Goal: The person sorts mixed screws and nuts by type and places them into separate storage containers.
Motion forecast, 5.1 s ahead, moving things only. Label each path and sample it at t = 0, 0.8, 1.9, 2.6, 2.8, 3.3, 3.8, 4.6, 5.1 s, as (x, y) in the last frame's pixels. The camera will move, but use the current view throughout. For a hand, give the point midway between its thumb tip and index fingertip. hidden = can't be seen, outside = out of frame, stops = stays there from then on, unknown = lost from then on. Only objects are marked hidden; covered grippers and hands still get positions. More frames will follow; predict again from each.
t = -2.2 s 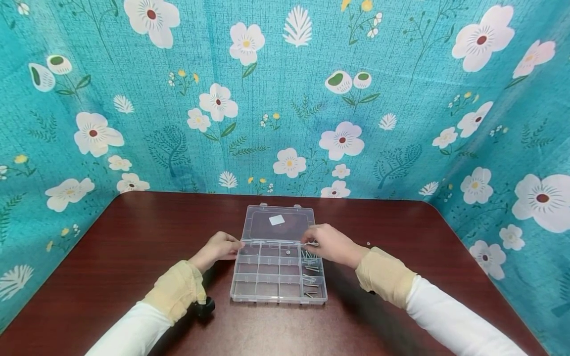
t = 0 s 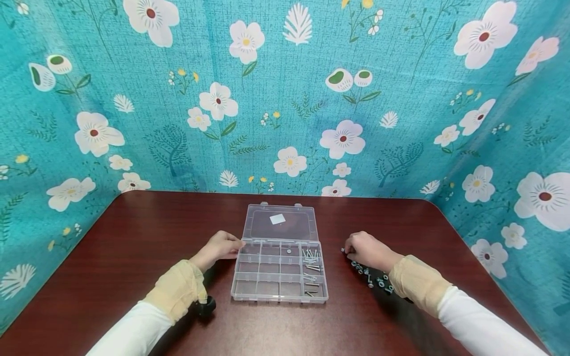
small silver screw: (346, 252) (309, 243) (294, 249) stops
small silver screw: (343, 250) hidden hidden (339, 248) (340, 248) (329, 244) (302, 239) hidden hidden
right hand: (352, 256) (314, 245) (326, 242) (344, 251) (345, 251) (335, 247) (306, 241) (322, 245) (340, 245)

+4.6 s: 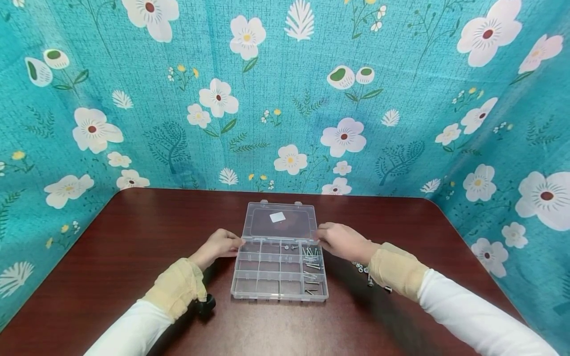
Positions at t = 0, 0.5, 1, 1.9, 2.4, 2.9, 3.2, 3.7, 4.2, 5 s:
small silver screw: hidden hidden (345, 248) (316, 238) (292, 246) stops
right hand: (322, 244) (340, 243) (349, 249) (320, 242) (298, 248) (300, 247) (319, 250) (352, 258) (368, 270) (374, 281)

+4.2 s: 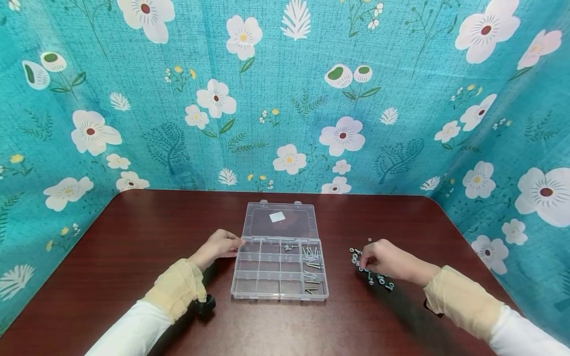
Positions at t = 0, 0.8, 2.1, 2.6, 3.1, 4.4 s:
small silver screw: (370, 275) (367, 278) (300, 243) (297, 238) hidden hidden
right hand: (368, 269) (374, 280) (307, 246) (305, 238) unknown

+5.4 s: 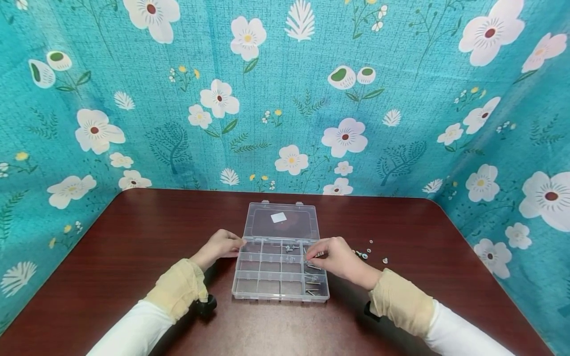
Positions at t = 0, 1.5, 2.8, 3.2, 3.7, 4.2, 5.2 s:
small silver screw: (307, 260) (298, 268) stops
small silver screw: (359, 252) hidden (357, 251) (334, 253) (301, 259) (295, 267) (297, 275)
right hand: (313, 260) (353, 249) (363, 254) (341, 256) (306, 261) (301, 272) (348, 286)

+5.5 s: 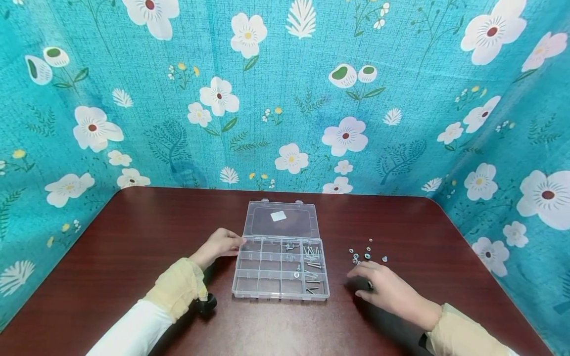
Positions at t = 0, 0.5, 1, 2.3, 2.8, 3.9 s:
small silver screw: (371, 285) (371, 285) (365, 288) (300, 258) (293, 261) (293, 261)
right hand: (358, 286) (369, 288) (369, 289) (302, 259) (327, 259) (376, 243)

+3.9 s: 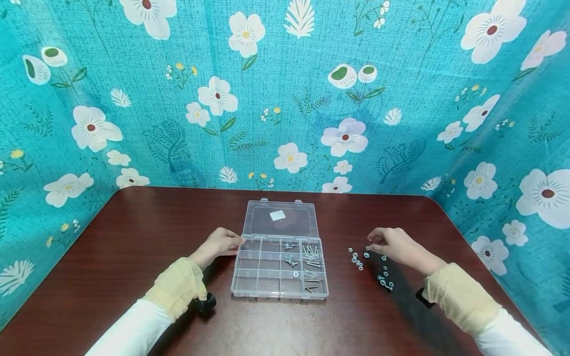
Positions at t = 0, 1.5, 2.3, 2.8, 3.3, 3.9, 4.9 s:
small silver screw: (384, 257) (362, 243) (312, 248) (295, 253) hidden hidden hidden
right hand: (375, 244) (367, 245) (317, 250) (301, 255) (319, 261) (352, 269) (381, 278)

